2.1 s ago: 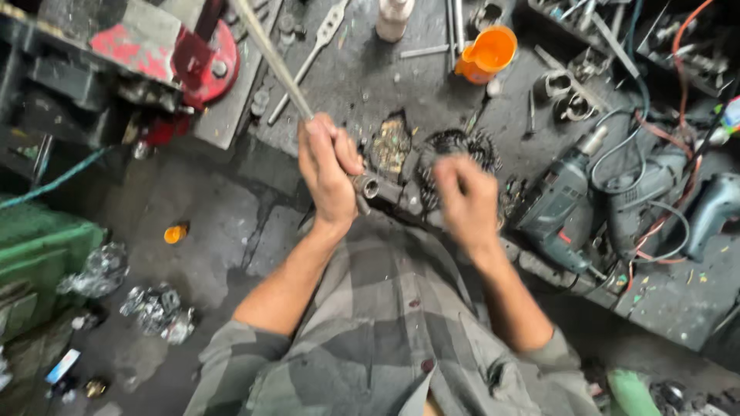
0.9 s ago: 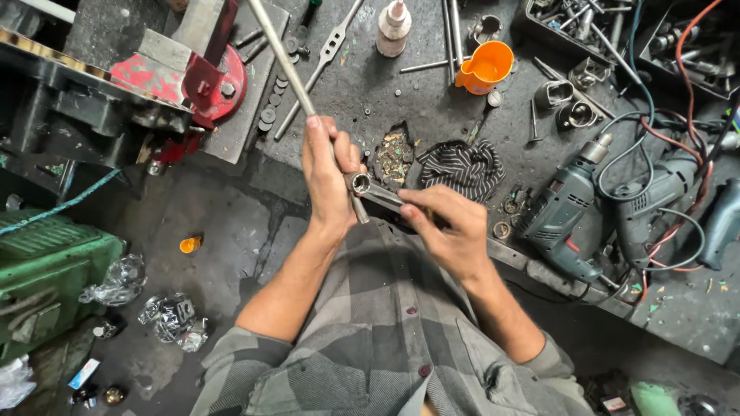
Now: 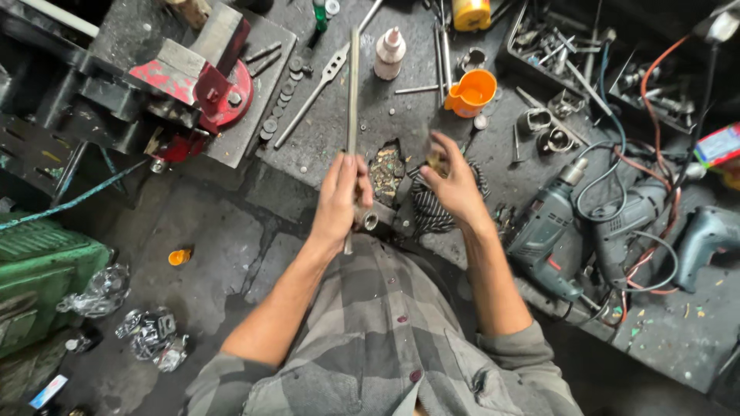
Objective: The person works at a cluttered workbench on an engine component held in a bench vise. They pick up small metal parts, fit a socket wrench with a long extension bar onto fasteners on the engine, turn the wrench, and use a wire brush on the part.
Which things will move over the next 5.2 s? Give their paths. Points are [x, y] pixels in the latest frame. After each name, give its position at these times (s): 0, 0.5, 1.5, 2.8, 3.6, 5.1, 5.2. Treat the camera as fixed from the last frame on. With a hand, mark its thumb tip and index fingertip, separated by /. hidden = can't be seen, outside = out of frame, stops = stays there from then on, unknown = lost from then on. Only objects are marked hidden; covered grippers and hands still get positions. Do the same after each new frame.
T-handle socket wrench: [351, 139] [331, 199] outside outside outside hidden hidden
yellow-handled wire brush: [437, 158] [358, 96] stops
left hand: [348, 160]/[363, 174] [332, 227]/[320, 224] outside outside outside outside outside
right hand: [425, 163]/[440, 128] [401, 163]/[400, 142] [36, 24]/outside outside outside outside outside

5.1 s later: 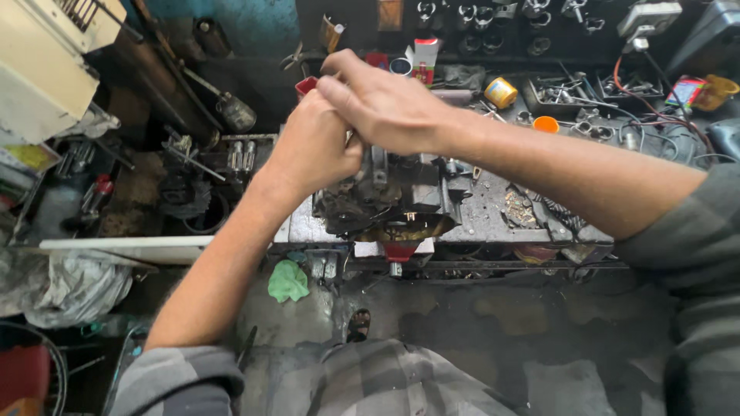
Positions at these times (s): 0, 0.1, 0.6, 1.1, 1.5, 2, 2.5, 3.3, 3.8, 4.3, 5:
T-handle socket wrench: hidden hidden hidden [445, 153] [442, 149] [438, 144] [432, 132] [423, 123] [426, 130] [447, 126] [424, 131]
left hand: [360, 135]/[362, 125] [359, 134]/[364, 121] [358, 138]/[358, 127] [375, 146]/[359, 122] [358, 129]/[350, 110] [395, 148]/[365, 133] [394, 137]/[357, 133] [401, 138]/[360, 139] [402, 139]/[362, 142] [400, 142]/[363, 135] [378, 139]/[347, 134]
right hand: [336, 87]/[337, 71] [340, 106]/[332, 73] [319, 94]/[319, 60] [377, 30]/[360, 20] [350, 102]/[342, 65] [454, 160]/[494, 151] [445, 148]/[490, 147] [442, 135]/[489, 130] [458, 134]/[478, 128] outside/[490, 6] [418, 106]/[419, 70]

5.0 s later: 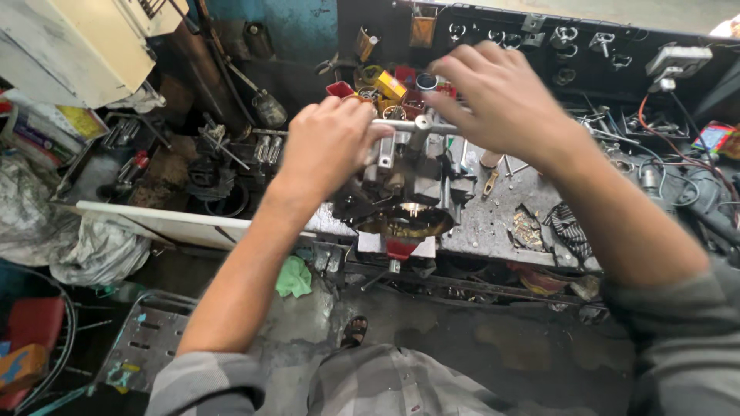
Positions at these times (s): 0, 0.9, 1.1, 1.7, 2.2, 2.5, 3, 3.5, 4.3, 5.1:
T-handle socket wrench: [434, 127] [416, 126] [421, 124] [433, 146] [421, 125] [420, 126] [419, 127] [431, 129] [423, 135] [423, 131]
left hand: [390, 130]/[364, 123] [346, 138]/[328, 142] [372, 195]/[359, 138] [395, 87]/[382, 70] [362, 137]/[337, 138] [493, 289]/[491, 276] [287, 327]/[299, 317] [320, 325]/[331, 312] [272, 321]/[283, 306] [298, 307]/[308, 293]
right hand: [429, 102]/[435, 71] [507, 99]/[499, 94] [467, 67]/[459, 69] [453, 101]/[442, 72] [503, 84]/[506, 76] [292, 81]/[303, 73] [464, 123]/[480, 165] [415, 257]/[468, 245] [454, 111]/[488, 126] [410, 146]/[409, 111]

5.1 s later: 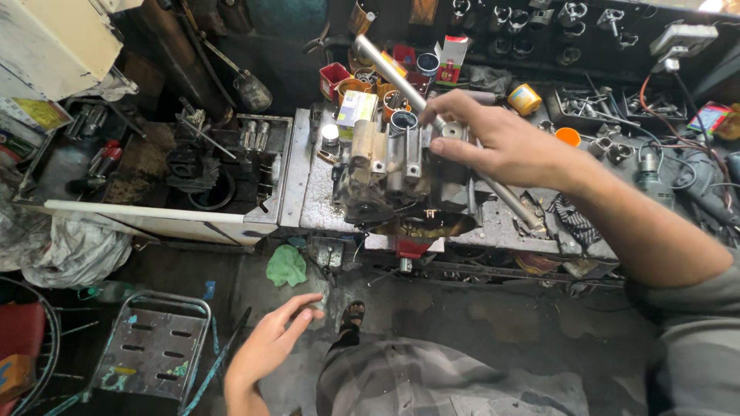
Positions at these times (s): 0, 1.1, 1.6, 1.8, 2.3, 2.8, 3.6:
T-handle socket wrench: [449, 131] [608, 100] [575, 280] [571, 330] [613, 381] [581, 316] [465, 220]
short steel socket piece: hidden hidden [548, 264] [546, 312] [577, 361] [550, 297] [490, 226]
left hand: [309, 314]/[318, 297] [308, 325]/[315, 311] [378, 325]/[385, 322] [437, 351]/[440, 349] [556, 392]/[560, 390] [532, 319]/[537, 325] [479, 223]/[483, 236]
right hand: [435, 147]/[431, 108] [612, 87]/[625, 70] [567, 277]/[576, 270] [569, 328]/[577, 318] [606, 391]/[608, 376] [569, 318]/[576, 315] [567, 214]/[574, 196]

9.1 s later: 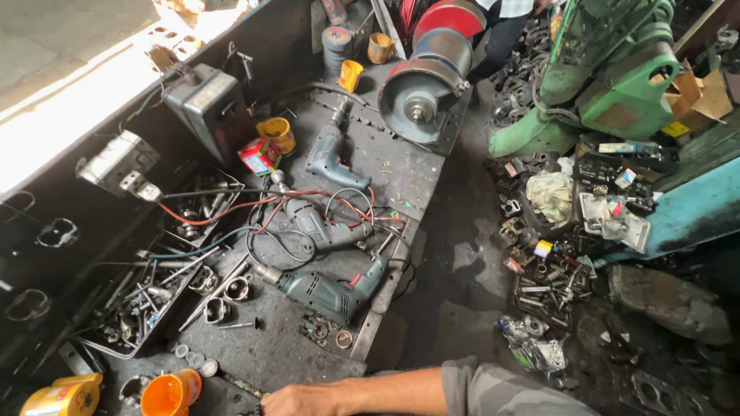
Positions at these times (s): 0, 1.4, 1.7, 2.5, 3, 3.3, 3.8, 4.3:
black and white striped rag: hidden [294, 333] [270, 361] stops
short steel socket piece: hidden outside outside outside [256, 368] [266, 407] hidden hidden
right hand: outside/[296, 413] [301, 351]/[293, 326] outside outside [264, 374]/[264, 372] [275, 414]/[267, 398] [230, 342]/[229, 336] [234, 253]/[235, 252]

